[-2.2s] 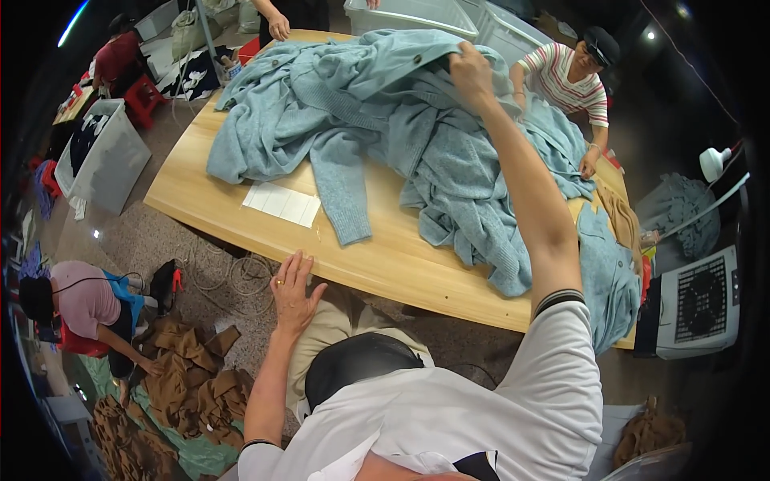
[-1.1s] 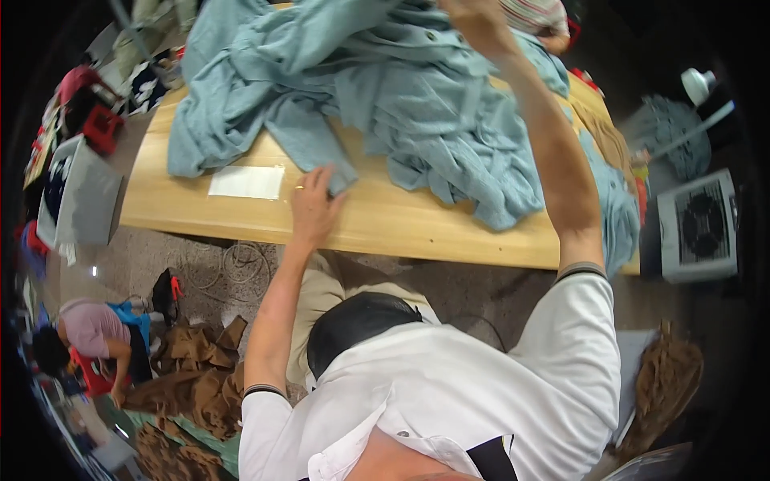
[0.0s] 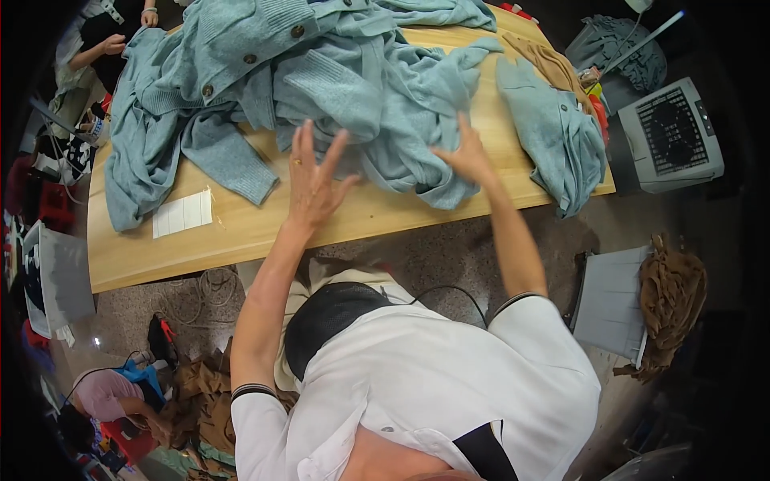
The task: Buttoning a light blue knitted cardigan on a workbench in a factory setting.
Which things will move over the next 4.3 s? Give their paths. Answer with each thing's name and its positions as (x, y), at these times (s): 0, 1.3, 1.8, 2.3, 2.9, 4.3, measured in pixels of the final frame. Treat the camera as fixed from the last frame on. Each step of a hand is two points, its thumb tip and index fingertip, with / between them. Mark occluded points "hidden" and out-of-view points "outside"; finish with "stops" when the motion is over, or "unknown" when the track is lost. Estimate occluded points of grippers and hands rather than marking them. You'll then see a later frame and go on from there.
light blue knitted cardigan: (419, 126) (486, 61) (434, 58) (340, 61) (189, 107) (229, 210)
left hand: (352, 178)/(345, 133) (368, 146)/(340, 129) (381, 139)/(356, 110) (356, 110)/(326, 80) (70, 169)/(82, 127) (227, 257)/(232, 262)

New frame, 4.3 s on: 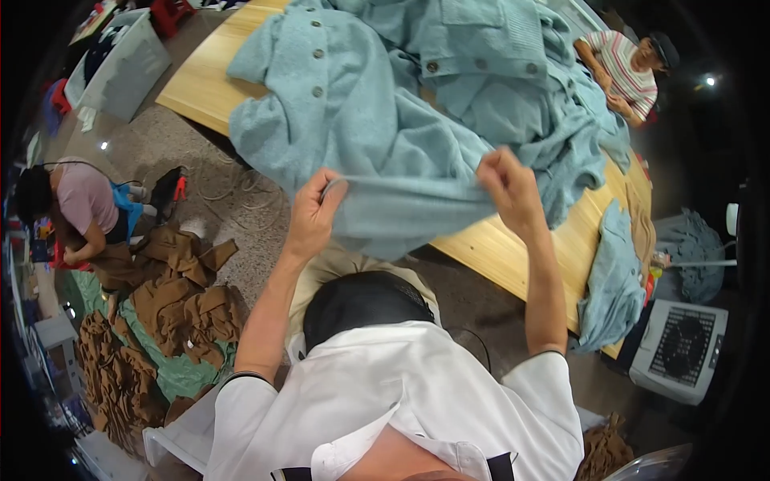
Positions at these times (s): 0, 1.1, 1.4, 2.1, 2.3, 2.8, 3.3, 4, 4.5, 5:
light blue knitted cardigan: (361, 144) (371, 165) (357, 157) (353, 198) (368, 208) (382, 185) (384, 182) (375, 182) (357, 180) (350, 185)
left hand: (341, 182)/(340, 190) (309, 167)/(303, 157) (301, 195)/(293, 187) (277, 194)/(267, 186) (291, 176)/(283, 164) (282, 120)/(282, 99) (393, 189)/(397, 161) (417, 194)/(417, 182) (391, 196)/(398, 187) (413, 161)/(421, 153)
right hand: (482, 169)/(483, 168) (529, 209)/(530, 202) (424, 126)/(427, 118) (362, 155)/(358, 131) (405, 184)/(412, 177) (488, 184)/(491, 183) (444, 208)/(449, 189) (435, 213)/(436, 194) (427, 177)/(422, 170) (421, 152)/(420, 141)

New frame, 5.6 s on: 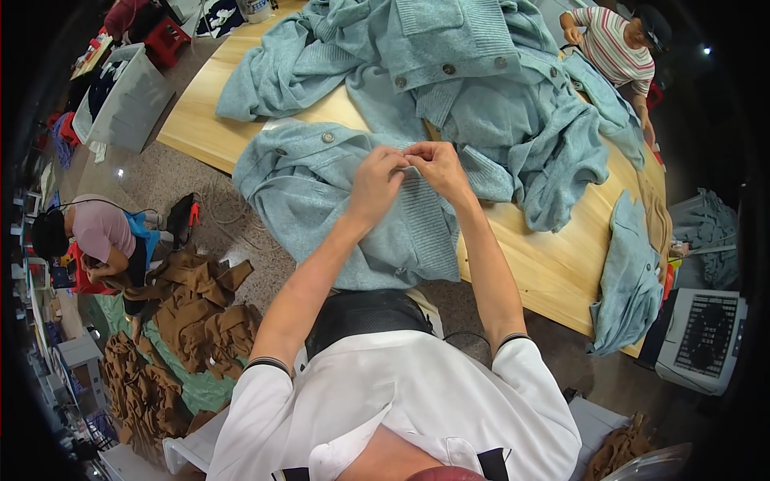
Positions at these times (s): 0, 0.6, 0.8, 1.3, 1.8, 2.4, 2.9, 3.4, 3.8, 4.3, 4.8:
left hand: (403, 174)/(403, 166) (400, 197)/(402, 183) (401, 201)/(399, 188) (398, 198)/(401, 187) (411, 209)/(398, 200) (383, 188)/(378, 175) (377, 189)/(377, 178) stops
right hand: (407, 160)/(403, 156) (410, 187)/(409, 180) (410, 201)/(406, 188) (416, 191)/(410, 186) (454, 182)/(448, 185) (437, 173)/(427, 163) (386, 174)/(383, 173) (388, 177)/(387, 174) (389, 179)/(386, 177) (386, 186)/(384, 180) (390, 187)/(383, 174)

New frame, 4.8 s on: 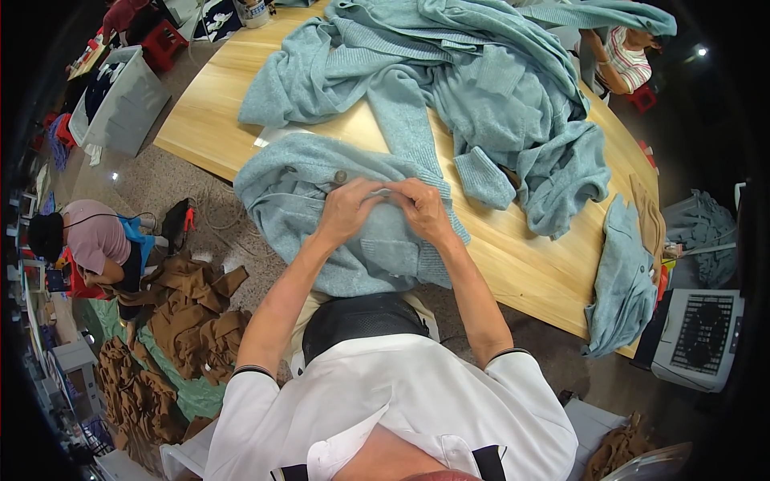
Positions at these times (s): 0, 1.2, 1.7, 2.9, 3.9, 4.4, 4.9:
left hand: (377, 199)/(380, 185) (349, 204)/(338, 198) (357, 205)/(346, 197) (360, 193)/(357, 177) (363, 187)/(362, 180) (360, 187)/(362, 179) (362, 193)/(366, 184)
right hand: (393, 195)/(386, 182) (422, 189)/(421, 183) (358, 181)/(361, 174) (368, 178)/(369, 176) (383, 182)/(376, 172) (382, 184)/(374, 174) (386, 189)/(381, 184)

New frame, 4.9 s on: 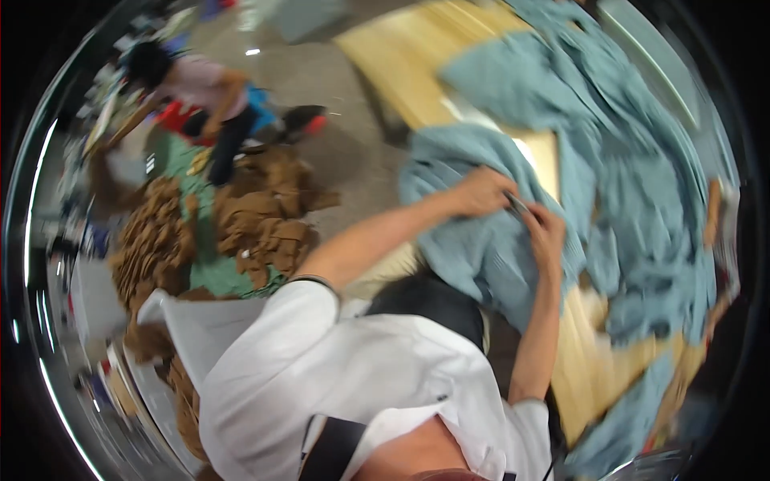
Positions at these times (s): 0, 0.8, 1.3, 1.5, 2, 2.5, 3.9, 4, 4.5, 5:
light blue knitted cardigan: (487, 222) (512, 236) (509, 237) (510, 236) (510, 238) (514, 234) (524, 241) stops
left hand: (506, 205)/(513, 201) (490, 213)/(493, 205) (492, 219)/(500, 213) (497, 220)/(504, 208) (498, 210)/(508, 205) (490, 202)/(500, 199) (495, 201)/(502, 192) (495, 202)/(501, 192) (491, 199)/(497, 196) (503, 194)/(497, 197)
right hand: (525, 216)/(522, 208) (557, 234)/(559, 225) (519, 191)/(529, 182) (522, 187)/(526, 181) (529, 184)/(534, 173) (506, 196)/(511, 186) (504, 208)/(508, 192) (505, 207)/(509, 193) (508, 211)/(506, 201) (516, 199)/(517, 192)

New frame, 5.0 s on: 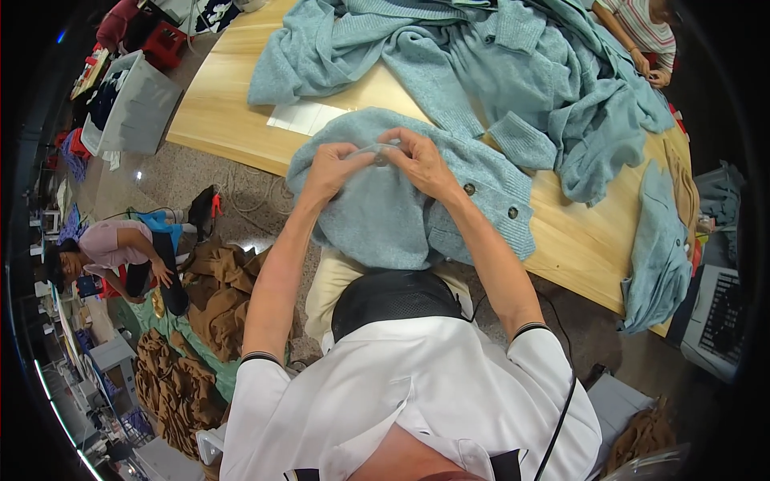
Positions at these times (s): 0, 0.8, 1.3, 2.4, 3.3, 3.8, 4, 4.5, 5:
light blue knitted cardigan: (403, 192) (430, 207) (418, 205) (676, 253) (664, 287) stops
light blue knitted cardigan: (596, 138) (596, 138) (596, 138) (596, 138) (595, 135) (681, 113) (654, 112) (526, 50) (443, 118)
left hand: (371, 157)/(369, 163) (370, 158)/(348, 154) (339, 133)/(341, 129) (386, 104)/(387, 69) (401, 166)/(398, 140) (404, 165)/(400, 135) (437, 174)/(424, 115) (359, 69)/(359, 43) (382, 134)/(373, 103)
right hand: (384, 152)/(382, 145) (433, 212)/(447, 180) (480, 344)/(476, 339) unknown

